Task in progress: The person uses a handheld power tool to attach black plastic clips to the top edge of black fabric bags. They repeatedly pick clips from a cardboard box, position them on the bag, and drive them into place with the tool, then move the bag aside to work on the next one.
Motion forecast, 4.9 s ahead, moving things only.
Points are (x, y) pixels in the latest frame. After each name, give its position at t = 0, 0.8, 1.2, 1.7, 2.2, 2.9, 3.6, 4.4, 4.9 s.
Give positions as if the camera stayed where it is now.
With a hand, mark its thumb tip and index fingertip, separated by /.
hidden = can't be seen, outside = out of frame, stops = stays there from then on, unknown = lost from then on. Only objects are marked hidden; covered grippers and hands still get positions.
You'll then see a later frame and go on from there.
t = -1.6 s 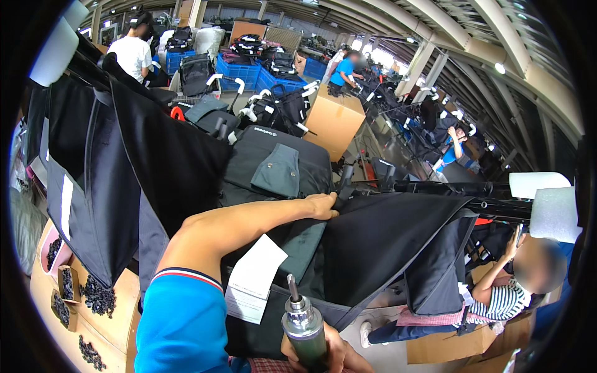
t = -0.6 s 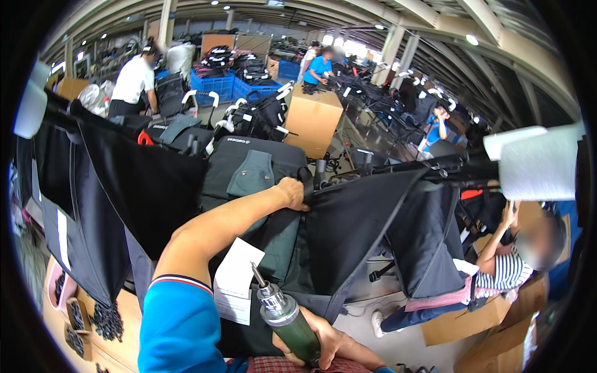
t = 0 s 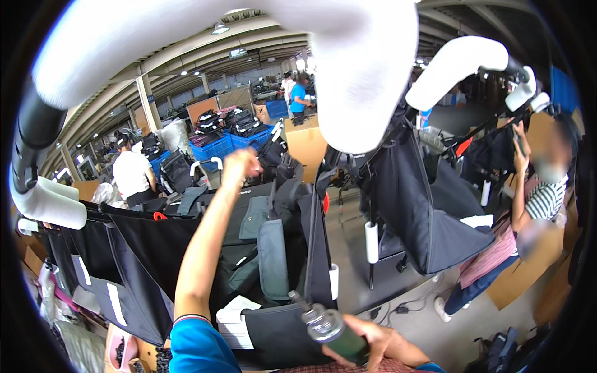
green electric screwdriver: (338, 336) (382, 234) (384, 225) (383, 244) (363, 259) (361, 273) (356, 268) (373, 218) (356, 194)
black fabric stroller bag on frame: (247, 266) (274, 273) (274, 273) (274, 273) (260, 275) (258, 269) (258, 271) (250, 278) (244, 283)
left hand: (249, 153)/(252, 161) (351, 295)/(351, 288) (364, 293)/(367, 277) (347, 283)/(350, 272) (308, 186)/(301, 160) (308, 185)/(305, 155) (308, 183)/(305, 158) (307, 179)/(306, 157) (320, 173)/(325, 152)
right hand: (367, 370)/(320, 328) (429, 243)/(359, 228) (434, 214)/(360, 182) (435, 250)/(362, 226) (377, 305)/(346, 233) (389, 289)/(332, 267) (373, 296)/(334, 246) (379, 224)/(367, 191) (368, 174)/(351, 170)

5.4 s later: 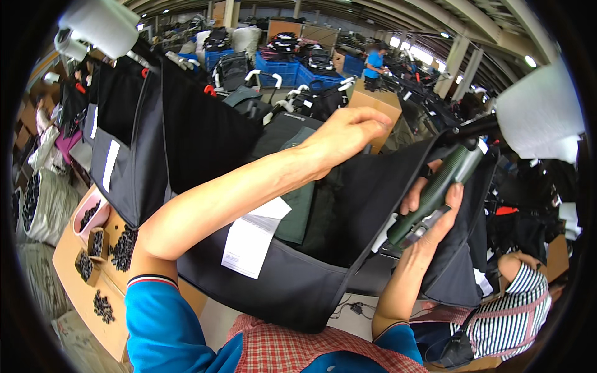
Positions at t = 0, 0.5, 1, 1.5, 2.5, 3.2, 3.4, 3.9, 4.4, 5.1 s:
green electric screwdriver: (443, 186) (440, 188) (442, 185) (437, 179) (416, 263) (409, 259) (411, 260) (403, 257) (421, 267) (408, 264)
black fabric stroller bag on frame: (275, 205) (282, 200) (314, 197) (298, 201) (311, 203) (310, 202) (306, 198) (283, 191) (266, 211) (290, 201)
left hand: (383, 128)/(390, 124) (363, 162)/(371, 155) (418, 129)/(414, 117) (419, 147)/(409, 139) (416, 153)/(433, 145) (419, 149)/(428, 143) (415, 146)/(423, 138) (410, 147)/(431, 125) (436, 156)/(442, 136) (422, 137)/(438, 119)
right hand: (459, 181)/(434, 161) (462, 182)/(437, 165) (447, 189)/(443, 151) (439, 189)/(433, 147) (429, 304)/(405, 227) (425, 303)/(396, 226) (427, 304)/(395, 226) (434, 300)/(386, 239) (455, 308)/(427, 231) (409, 282)/(401, 230)

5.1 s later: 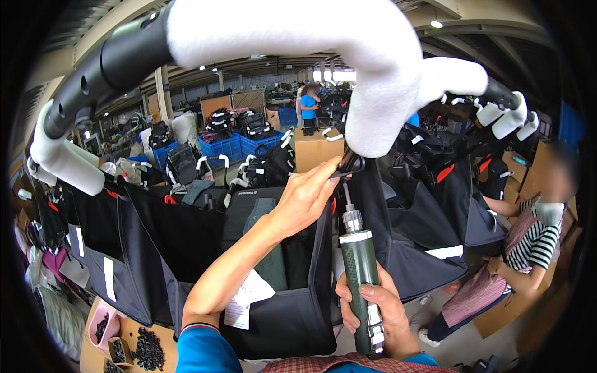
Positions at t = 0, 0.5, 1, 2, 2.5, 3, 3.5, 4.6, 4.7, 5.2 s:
green electric screwdriver: (361, 275) (362, 274) (366, 268) (368, 269) (371, 263) (368, 261) (358, 263) (312, 294) (310, 296) (290, 317)
left hand: (332, 175)/(340, 154) (334, 177)/(345, 161) (340, 328)/(348, 318) (349, 328)/(350, 320) (331, 182)/(342, 164) (332, 175)/(346, 163) (332, 175)/(347, 168) outside outside outside
right hand: (363, 288)/(347, 253) (379, 298)/(347, 249) (389, 293)/(351, 246) (406, 288)/(350, 252) (390, 291)/(353, 242) (360, 277)/(353, 242) (350, 284)/(355, 233) (320, 298)/(312, 301) (319, 297)/(309, 303) (300, 333)/(280, 300)

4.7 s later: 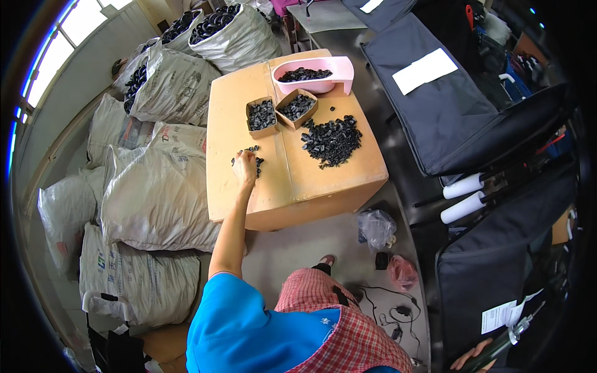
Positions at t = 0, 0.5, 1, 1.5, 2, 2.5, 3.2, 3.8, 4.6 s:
green electric screwdriver: (494, 349) (482, 345) outside outside outside outside outside (485, 363) hidden
black fabric stroller bag on frame: (499, 270) (499, 270) (499, 270) (499, 270) (499, 270) (499, 270) (462, 203) (449, 154) (482, 182)
small black plastic clip: hidden hidden (533, 334) hidden hidden outside outside (520, 357) hidden
left hand: (253, 156)/(253, 156) (241, 123)/(243, 119) (540, 326)/(538, 326) unknown
right hand: (494, 361)/(486, 345) (472, 371)/(492, 319) outside/(484, 359) outside/(478, 366) outside/(483, 372) outside/(482, 371) outside (468, 368)/(496, 354) unknown

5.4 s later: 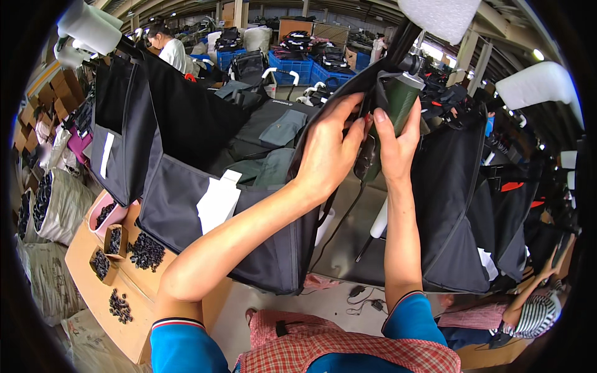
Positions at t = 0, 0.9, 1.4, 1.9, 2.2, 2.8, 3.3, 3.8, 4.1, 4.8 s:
green electric screwdriver: (394, 117) (396, 117) (399, 111) (393, 107) (388, 123) (375, 214) (370, 215) (359, 212) (359, 211) (377, 206)
black fabric stroller bag on frame: (243, 168) (240, 155) (248, 149) (249, 154) (269, 152) (269, 151) (266, 149) (260, 150) (263, 153) (249, 159)
left hand: (360, 123)/(359, 97) (363, 118)/(360, 112) (354, 112)/(351, 105) (372, 173)/(389, 121) (360, 107)/(369, 92) (363, 106)/(374, 99) (357, 107)/(369, 96) (358, 106)/(370, 94) (360, 104)/(370, 99) (358, 107)/(365, 98)
right hand: (376, 111)/(401, 84) (387, 112)/(401, 90) (382, 109)/(403, 85) (363, 110)/(416, 81) (364, 132)/(404, 99) (386, 251)/(362, 182) (381, 250)/(358, 183) (351, 225)/(344, 186) (347, 223)/(343, 187) (370, 206)/(374, 186)

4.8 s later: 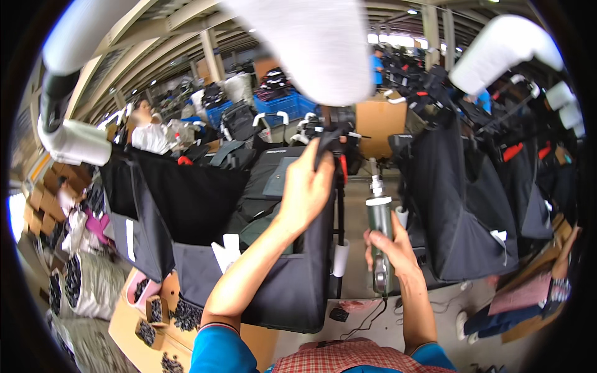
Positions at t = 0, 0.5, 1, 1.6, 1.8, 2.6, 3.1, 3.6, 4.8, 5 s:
green electric screwdriver: (380, 231) (358, 226) (299, 219) (241, 209) (229, 191) (428, 343) (405, 348) (384, 347) (325, 355) (322, 361)
black fabric stroller bag on frame: (252, 228) (238, 243) (238, 238) (140, 210) (134, 192) (269, 157) stops
black fabric stroller bag on frame: (462, 205) (462, 205) (462, 205) (462, 205) (462, 205) (462, 205) (421, 208) (288, 243) (282, 249) (282, 249)
left hand: (331, 155)/(337, 142) (271, 297)/(264, 284) (241, 286)/(237, 280) (155, 241)/(154, 238) (147, 231)/(146, 227) (396, 190)/(390, 179) (371, 188)/(371, 185) (255, 249)/(255, 244) (202, 309)/(200, 307) (209, 309)/(204, 306)
right hand: (371, 234)/(374, 213) (353, 210)/(359, 202) (339, 213)/(342, 203) (231, 205)/(240, 201) (216, 203)/(230, 194) (434, 344)/(423, 338) (415, 341)/(405, 341) (388, 329)/(379, 329) (336, 343)/(320, 353) (331, 349)/(319, 357)

